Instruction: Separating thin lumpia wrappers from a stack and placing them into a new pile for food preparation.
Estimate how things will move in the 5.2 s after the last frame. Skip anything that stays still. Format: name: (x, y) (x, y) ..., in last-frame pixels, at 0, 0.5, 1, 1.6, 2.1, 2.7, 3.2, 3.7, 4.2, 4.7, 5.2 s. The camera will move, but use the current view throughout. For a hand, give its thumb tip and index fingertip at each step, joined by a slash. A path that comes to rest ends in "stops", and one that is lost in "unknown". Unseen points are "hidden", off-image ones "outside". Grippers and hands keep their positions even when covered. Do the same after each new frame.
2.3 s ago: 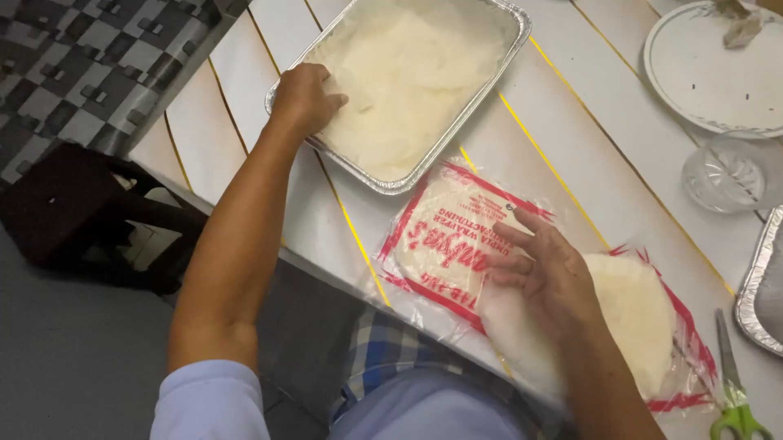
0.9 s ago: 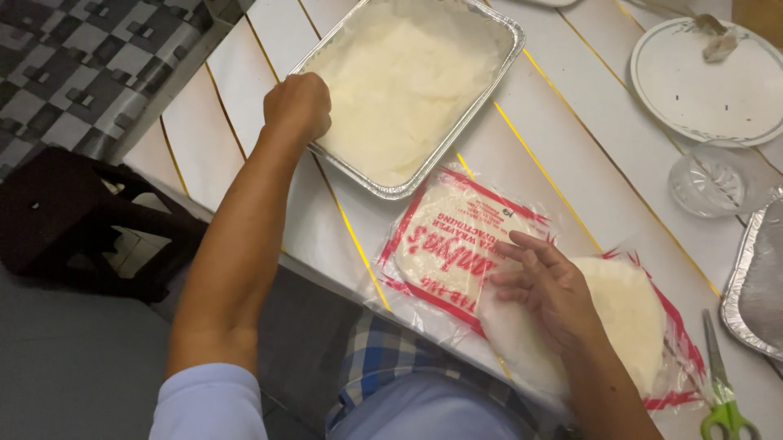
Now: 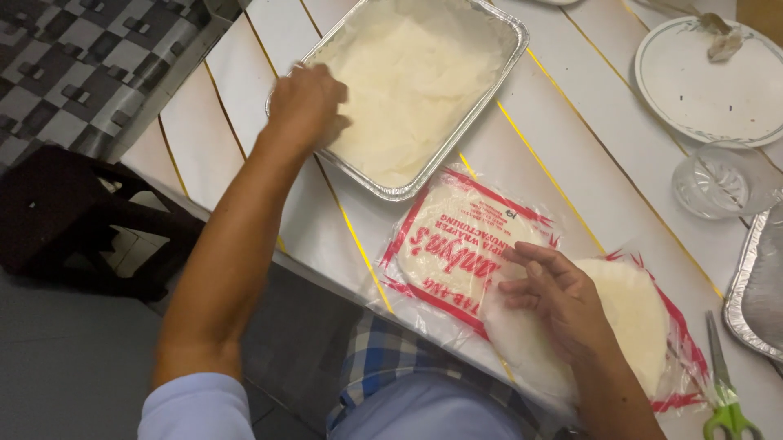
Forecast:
thin translucent lumpia wrapper: (532, 332) (556, 314) (552, 317) (564, 333) (553, 336) (545, 329) (561, 341) (592, 358) (623, 390) (638, 375) (643, 372)
left hand: (348, 121)/(343, 101) (337, 140)/(345, 133) (450, 279)/(454, 244) (510, 324)/(513, 278) (522, 325)/(529, 282) (536, 336)/(510, 273) (541, 332)/(529, 282) (579, 343)/(584, 302) (638, 363)/(627, 361) (668, 342)/(649, 309) (654, 324)/(662, 293)
right hand: (529, 265)/(517, 251) (637, 292)/(637, 272) (557, 389)/(599, 348) (552, 388)/(575, 361) (536, 355)/(557, 335) (566, 351)/(571, 337) (578, 378)/(592, 363) (623, 357)/(616, 353) (645, 382)/(643, 368) (675, 366)/(659, 359) (705, 361)/(688, 352)

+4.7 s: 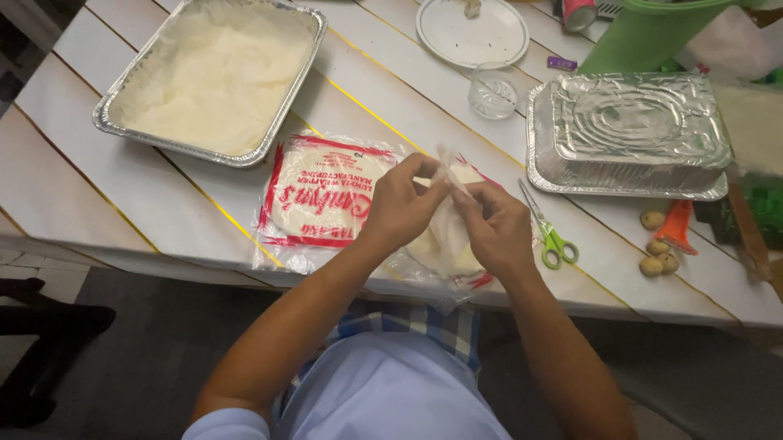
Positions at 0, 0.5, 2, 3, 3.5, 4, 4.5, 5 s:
thin translucent lumpia wrapper: (447, 214) (455, 215) (450, 209) (458, 205) (429, 223) (426, 231) stops
left hand: (453, 181)/(441, 169) (446, 177)/(446, 155) (439, 175)/(436, 186) (452, 169)/(442, 161) (422, 208)/(416, 208) (410, 209)/(408, 218) (419, 209)/(410, 215) (417, 211)/(412, 220)
right hand: (457, 191)/(452, 194) (479, 185)/(473, 186) (466, 193)/(462, 203) (462, 183)/(468, 190) (426, 222)/(431, 227) (438, 218)/(436, 228) (434, 230)/(432, 240) (442, 215)/(439, 228)

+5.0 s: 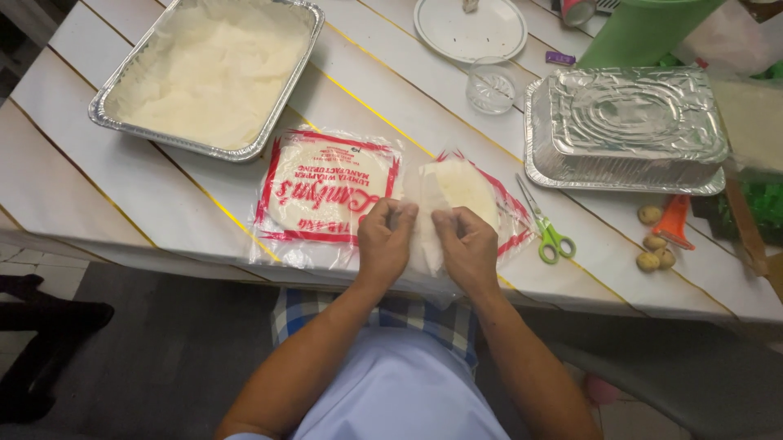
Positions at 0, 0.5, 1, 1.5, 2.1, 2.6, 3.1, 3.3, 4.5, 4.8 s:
thin translucent lumpia wrapper: (425, 226) (426, 226) (432, 236) (429, 236) (432, 235) (459, 205) (443, 217) (438, 221) (429, 233) (428, 233)
left hand: (413, 207)/(408, 216) (404, 209)/(399, 220) (417, 204)/(414, 209) (407, 201)/(408, 214) (428, 197)/(418, 202) (449, 165)/(447, 182) (420, 183)/(423, 196) (412, 184)/(415, 202) (409, 195)/(410, 208) (405, 198)/(406, 211)
right hand: (438, 211)/(436, 223) (446, 211)/(442, 226) (428, 231)/(436, 235) (453, 210)/(453, 222) (440, 211)/(444, 224) (470, 175)/(471, 180) (456, 182)/(456, 189) (455, 183)/(454, 191) (440, 200)/(441, 207) (441, 201)/(440, 210)

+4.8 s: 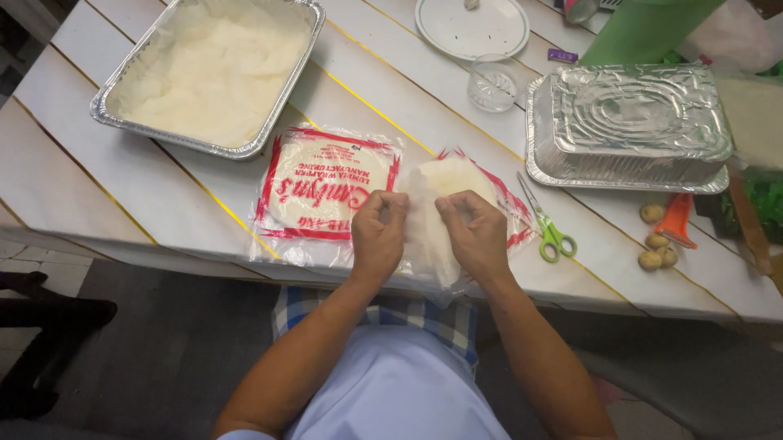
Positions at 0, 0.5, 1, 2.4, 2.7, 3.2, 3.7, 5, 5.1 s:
thin translucent lumpia wrapper: (428, 230) (430, 232) (428, 238) (424, 235) (425, 234) (427, 237) (432, 229) (442, 211) (443, 209)
left hand: (405, 194)/(406, 207) (410, 200)/(409, 201) (418, 209)/(414, 215) (403, 204)/(402, 214) (407, 209)/(395, 196) (409, 207)/(406, 211) (413, 199)/(412, 203) (419, 171)/(420, 176) (420, 166)/(420, 172)
right hand: (441, 197)/(440, 206) (442, 207)/(442, 213) (423, 210)/(425, 213) (435, 201)/(434, 214) (436, 195)/(434, 205) (438, 235)/(442, 219) (436, 236)/(441, 225) (461, 208)/(461, 201) (459, 200)/(460, 194)

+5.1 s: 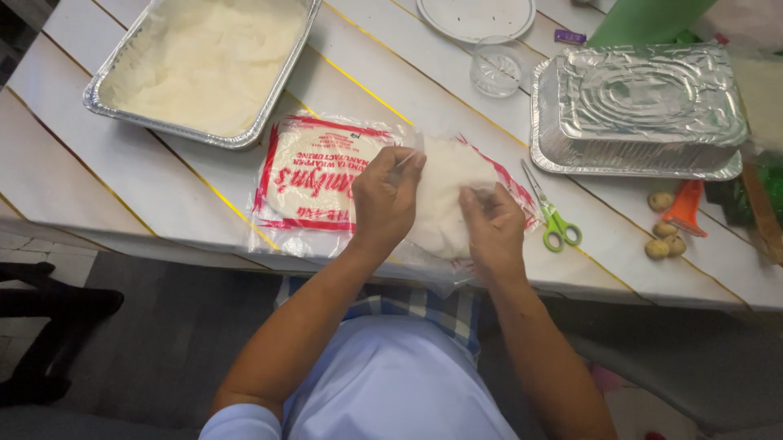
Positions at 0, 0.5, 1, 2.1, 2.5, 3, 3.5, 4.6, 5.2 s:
thin translucent lumpia wrapper: (444, 199) (436, 200) (442, 186) (434, 199) (434, 199) (422, 203) (422, 203) (416, 219) (411, 224)
left hand: (419, 155)/(420, 161) (414, 178)/(408, 180) (413, 159)/(408, 171) (396, 164)/(395, 172) (404, 161)/(403, 168) (408, 160)/(400, 165) (410, 167)/(403, 167) (405, 176)/(398, 178) (387, 184)/(383, 187)
right hand: (461, 189)/(462, 184) (452, 190)/(452, 196) (466, 181)/(468, 182) (468, 186)/(467, 185) (465, 187)/(466, 187) (445, 213)/(467, 189) (429, 209)/(432, 199) (428, 211)/(435, 200) (437, 200)/(435, 202)

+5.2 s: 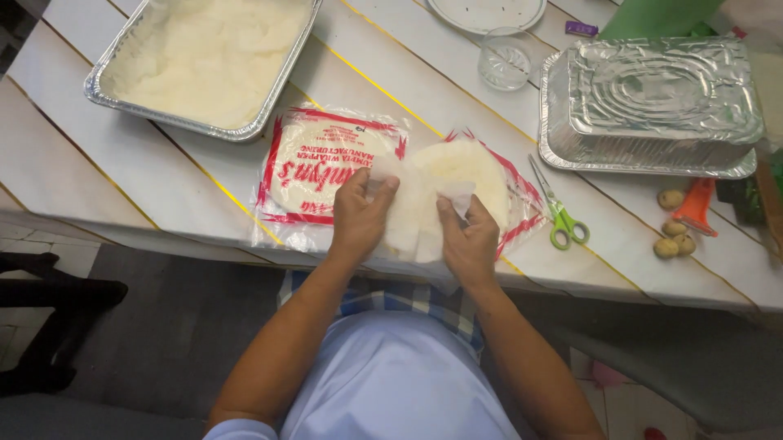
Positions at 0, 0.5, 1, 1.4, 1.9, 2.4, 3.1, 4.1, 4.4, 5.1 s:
thin translucent lumpia wrapper: (416, 220) (419, 219) (415, 217) (446, 220) (449, 221) (447, 222) (439, 241) (441, 249) (442, 249) (429, 251)
left hand: (391, 179)/(387, 182) (385, 182)/(383, 182) (401, 179)/(398, 185) (439, 182)/(435, 179) (421, 177)/(419, 184) (403, 181)/(402, 194) (424, 194)/(421, 190) (424, 189)/(424, 197) (421, 185)/(421, 196) (439, 203)/(437, 208)
right hand: (443, 196)/(440, 198) (448, 196)/(445, 198) (444, 213)/(449, 193) (467, 227)/(476, 208) (489, 198)/(487, 198) (497, 198)/(491, 205) (471, 229)/(467, 234) (473, 211)/(470, 222) (477, 212)/(473, 223) (436, 227)/(450, 202)

